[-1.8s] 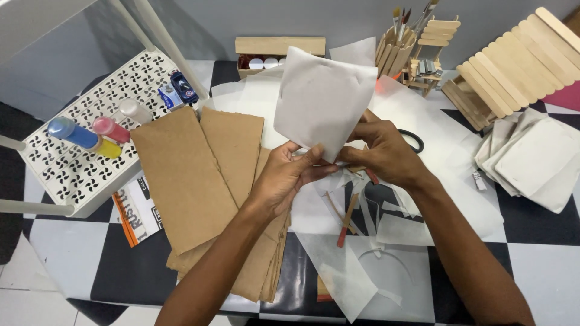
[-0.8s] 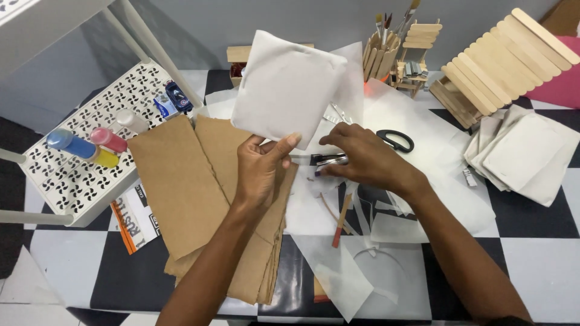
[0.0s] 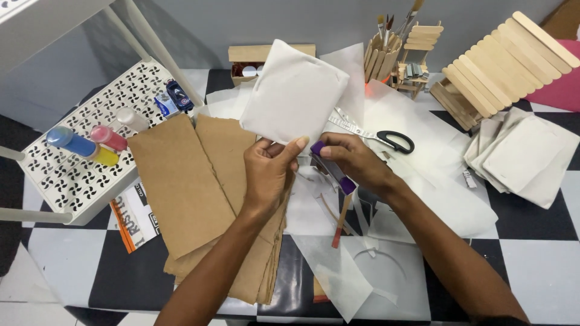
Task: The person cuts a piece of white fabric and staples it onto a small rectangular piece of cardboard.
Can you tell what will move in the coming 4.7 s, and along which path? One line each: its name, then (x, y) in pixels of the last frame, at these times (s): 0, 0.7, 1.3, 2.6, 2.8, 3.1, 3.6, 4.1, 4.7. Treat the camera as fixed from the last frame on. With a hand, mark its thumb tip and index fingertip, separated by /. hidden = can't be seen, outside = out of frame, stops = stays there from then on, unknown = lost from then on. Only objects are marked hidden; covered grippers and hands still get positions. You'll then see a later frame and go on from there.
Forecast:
white fabric-covered cardboard piece: (294, 96) (296, 98) (281, 93) (281, 91) (285, 94) (288, 94) (293, 97) (286, 93) (302, 104)
purple stapler: (333, 168) (333, 164) (341, 155) (327, 166) (323, 169) (323, 171) (325, 170) (332, 161) (350, 145)
left hand: (305, 142)/(295, 136) (307, 141)/(298, 137) (299, 134)/(286, 127) (296, 133)/(287, 127) (303, 136)/(292, 128) (305, 139)/(294, 134) (313, 141)/(305, 138) (287, 126)/(291, 123) (293, 137)/(296, 139)
right hand: (316, 147)/(307, 152) (319, 151)/(316, 156) (317, 143)/(321, 137) (315, 144)/(298, 153) (310, 143)/(299, 151) (311, 141)/(302, 154) (309, 142)/(308, 159) (323, 136)/(310, 144) (330, 132)/(340, 116)

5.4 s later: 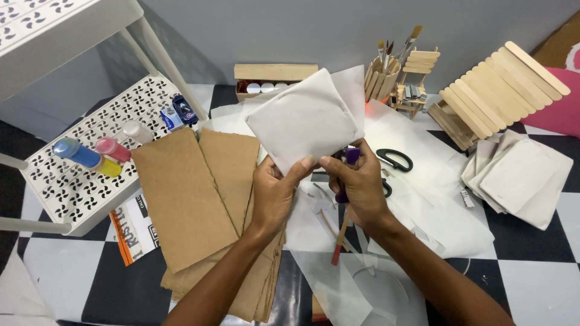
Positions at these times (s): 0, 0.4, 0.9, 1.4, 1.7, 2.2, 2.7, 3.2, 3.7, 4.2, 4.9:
white fabric-covered cardboard piece: (304, 122) (291, 119) (297, 123) (301, 126) (288, 120) (302, 124) (309, 133) (312, 148) (321, 158) (305, 135) (277, 124)
purple stapler: (345, 172) (327, 178) (329, 178) (333, 179) (330, 166) (334, 174) stops
left hand: (312, 159)/(302, 152) (300, 153)/(289, 147) (307, 158)/(296, 156) (314, 160)/(305, 157) (274, 137)/(275, 130) (287, 139)/(285, 134) (293, 143)/(287, 141) (292, 150)/(297, 152) (306, 163)/(311, 187) (277, 141)/(260, 124) (303, 154)/(301, 143)
right hand: (322, 159)/(335, 142) (325, 150)/(311, 152) (323, 150)/(317, 155) (326, 153)/(324, 158) (316, 163)/(324, 153) (362, 123)/(332, 128) (346, 139)/(338, 134) (341, 166)/(332, 141) (341, 163)/(333, 133) (363, 134)/(342, 135) (329, 153)/(330, 131)

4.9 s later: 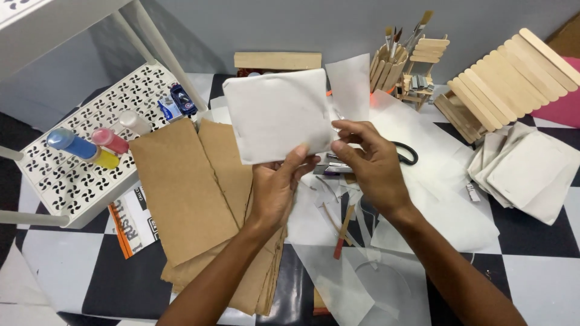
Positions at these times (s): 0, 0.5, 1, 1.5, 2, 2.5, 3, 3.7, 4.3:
white fabric-covered cardboard piece: (279, 116) (281, 117) (289, 116) (281, 112) (289, 116) (296, 117) (296, 116) (282, 112) (300, 111)
left hand: (306, 146)/(303, 136) (309, 146)/(308, 137) (315, 146)/(310, 134) (302, 144)/(298, 134) (308, 146)/(298, 135) (313, 154)/(306, 153) (309, 156)/(299, 155) (305, 144)/(290, 127) (304, 144)/(295, 128)
right hand: (333, 146)/(334, 123) (331, 149)/(328, 141) (324, 149)/(319, 144) (338, 185)/(339, 161) (342, 160)/(329, 159) (326, 159)/(329, 167) (323, 153)/(329, 163) (319, 162)/(319, 150) (336, 147)/(334, 147)

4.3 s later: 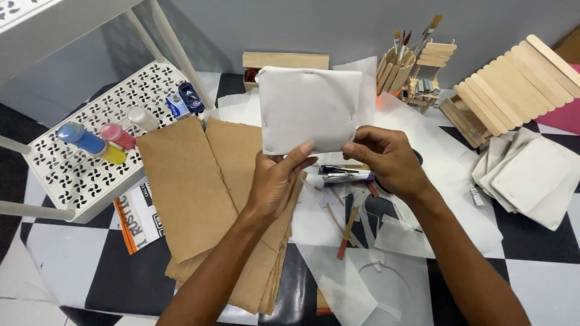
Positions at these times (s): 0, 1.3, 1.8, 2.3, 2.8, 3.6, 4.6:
white fabric-covered cardboard piece: (309, 110) (308, 106) (303, 111) (309, 110) (300, 103) (296, 102) (303, 107)
left hand: (313, 144)/(304, 127) (315, 142)/(313, 137) (319, 146)/(321, 144) (324, 145)/(325, 144) (312, 140)/(311, 136) (309, 140)/(312, 150) (315, 145)/(313, 150)
right hand: (344, 147)/(342, 147) (336, 146)/(331, 144) (332, 153)/(331, 144) (333, 154)/(330, 150) (335, 184)/(334, 168) (338, 160)/(329, 164) (331, 160)/(323, 165)

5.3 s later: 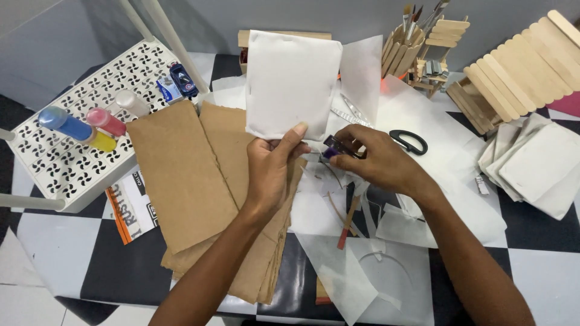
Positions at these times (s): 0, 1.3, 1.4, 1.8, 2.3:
white fabric-covered cardboard piece: (293, 87) (341, 86) (336, 92) (302, 110) (295, 117)
purple stapler: (342, 151) (356, 163) stops
left hand: (308, 123)/(303, 129) (276, 116)/(294, 117) (285, 117)/(300, 122) (296, 131)/(307, 109) (295, 167)/(303, 112)
right hand: (333, 159)/(336, 142) (372, 122)/(363, 124) (376, 120)/(365, 124) (335, 149)/(339, 143) (317, 171)/(321, 158)

